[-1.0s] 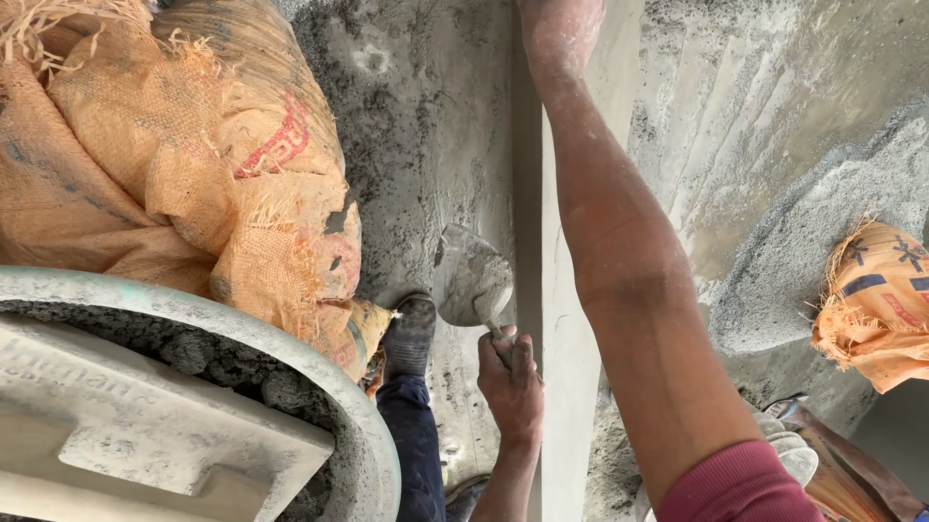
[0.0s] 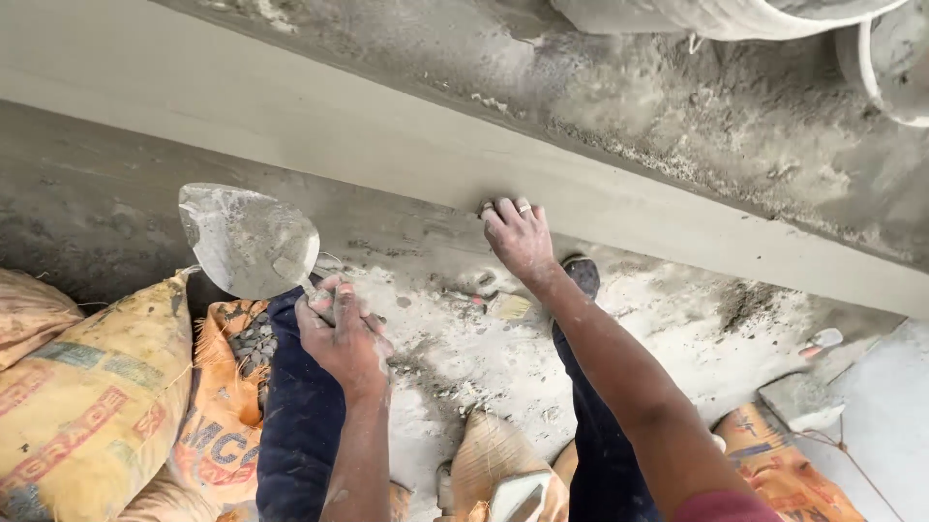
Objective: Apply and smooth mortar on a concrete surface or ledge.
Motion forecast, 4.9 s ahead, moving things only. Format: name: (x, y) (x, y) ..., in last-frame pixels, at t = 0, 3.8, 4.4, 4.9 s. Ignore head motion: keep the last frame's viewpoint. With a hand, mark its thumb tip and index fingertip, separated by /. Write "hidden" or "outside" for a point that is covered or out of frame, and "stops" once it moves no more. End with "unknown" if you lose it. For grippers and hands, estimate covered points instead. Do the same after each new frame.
mortar-covered steel trowel: (254, 249) (769, 504) outside outside
small rectangular edging tool: (489, 210) outside outside hidden
left hand: (346, 286)/(337, 286) (777, 521)/outside outside outside
right hand: (491, 223)/(488, 213) outside outside unknown

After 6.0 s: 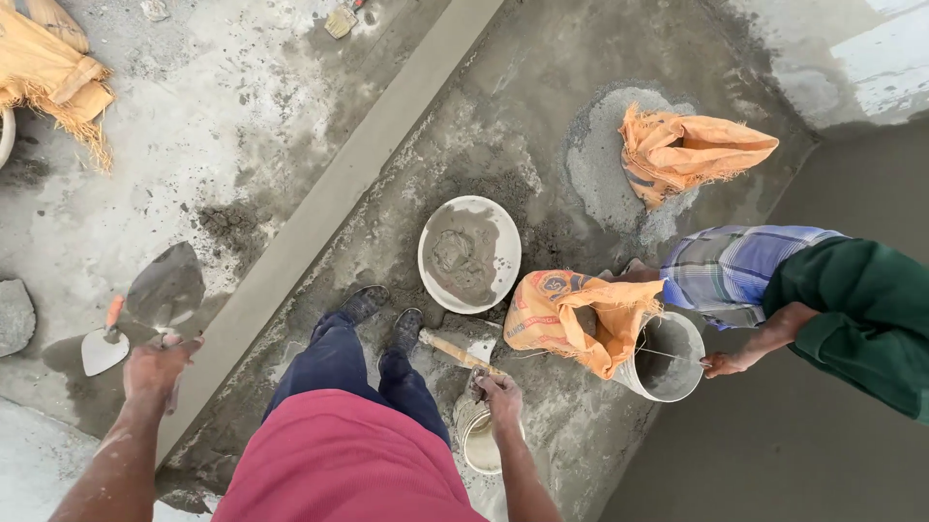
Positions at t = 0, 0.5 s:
mortar-covered steel trowel: (165, 293) (195, 427)
small rectangular edging tool: (479, 383) (445, 321)
left hand: (203, 351)/(188, 362) (245, 459)/(243, 461)
right hand: (485, 386)/(487, 387) (448, 322)/(455, 320)

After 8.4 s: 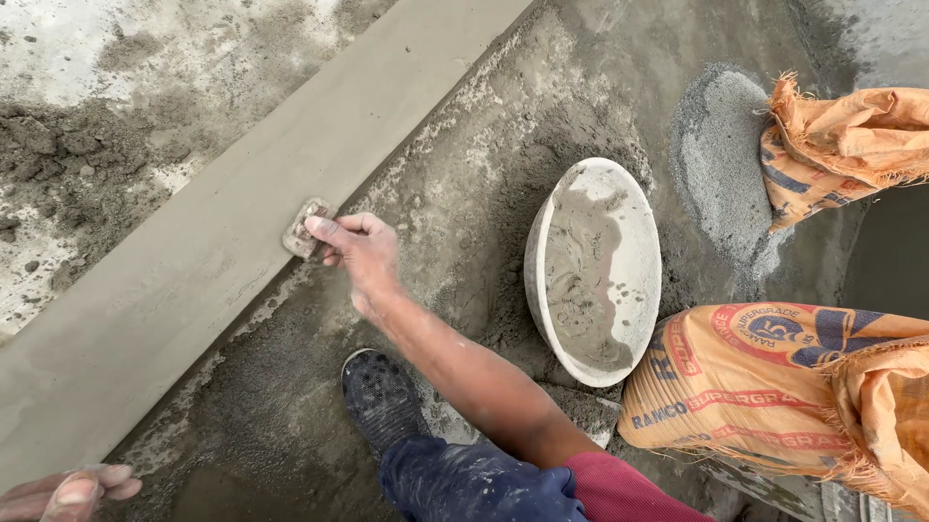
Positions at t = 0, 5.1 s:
small rectangular edging tool: (308, 229) (508, 19)
right hand: (316, 230)/(329, 231) (511, 12)/(519, 25)

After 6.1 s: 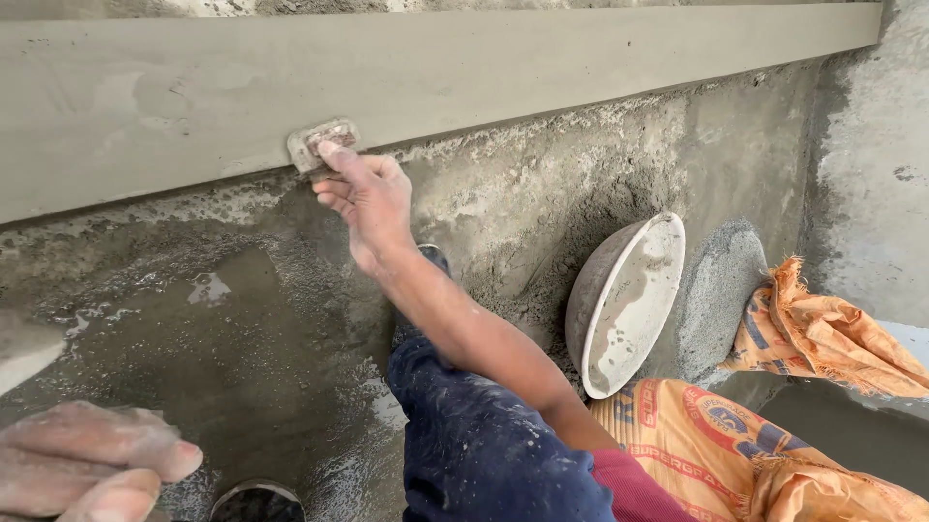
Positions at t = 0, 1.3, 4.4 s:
mortar-covered steel trowel: (26, 352) hidden (118, 154)
small rectangular edging tool: (322, 145) outside hidden
right hand: (348, 149)/(360, 156) outside (615, 303)/(613, 308)

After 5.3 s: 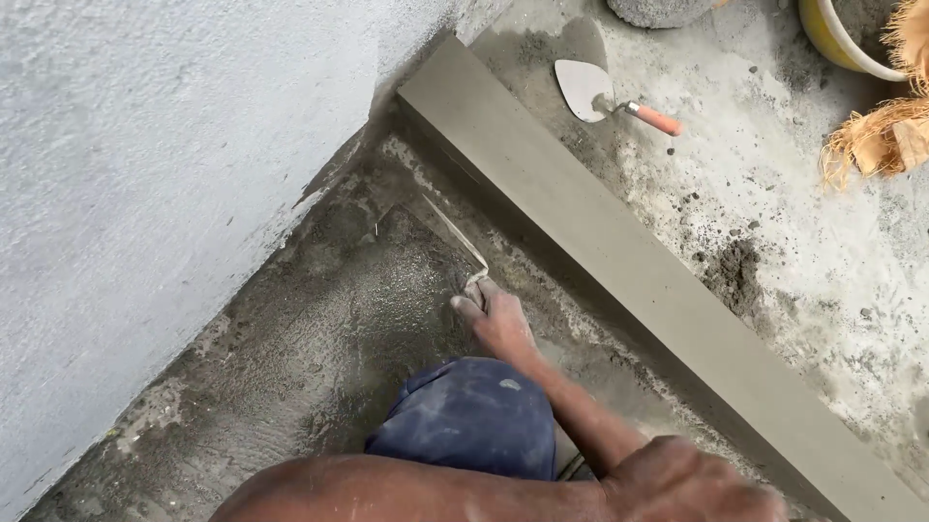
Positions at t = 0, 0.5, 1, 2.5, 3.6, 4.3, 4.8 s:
mortar-covered steel trowel: (459, 244) (407, 167) (411, 146) (441, 344) (403, 157) (656, 372) (507, 356)
small lump of mortar: hidden hidden hidden hidden (327, 332) (368, 335) (388, 318)
right hand: (458, 298)/(477, 311) (390, 201)/(397, 212) (408, 175)/(410, 185) (456, 365)/(463, 400) (394, 197)/(398, 206) (668, 399)/(670, 423) (534, 408)/(549, 399)

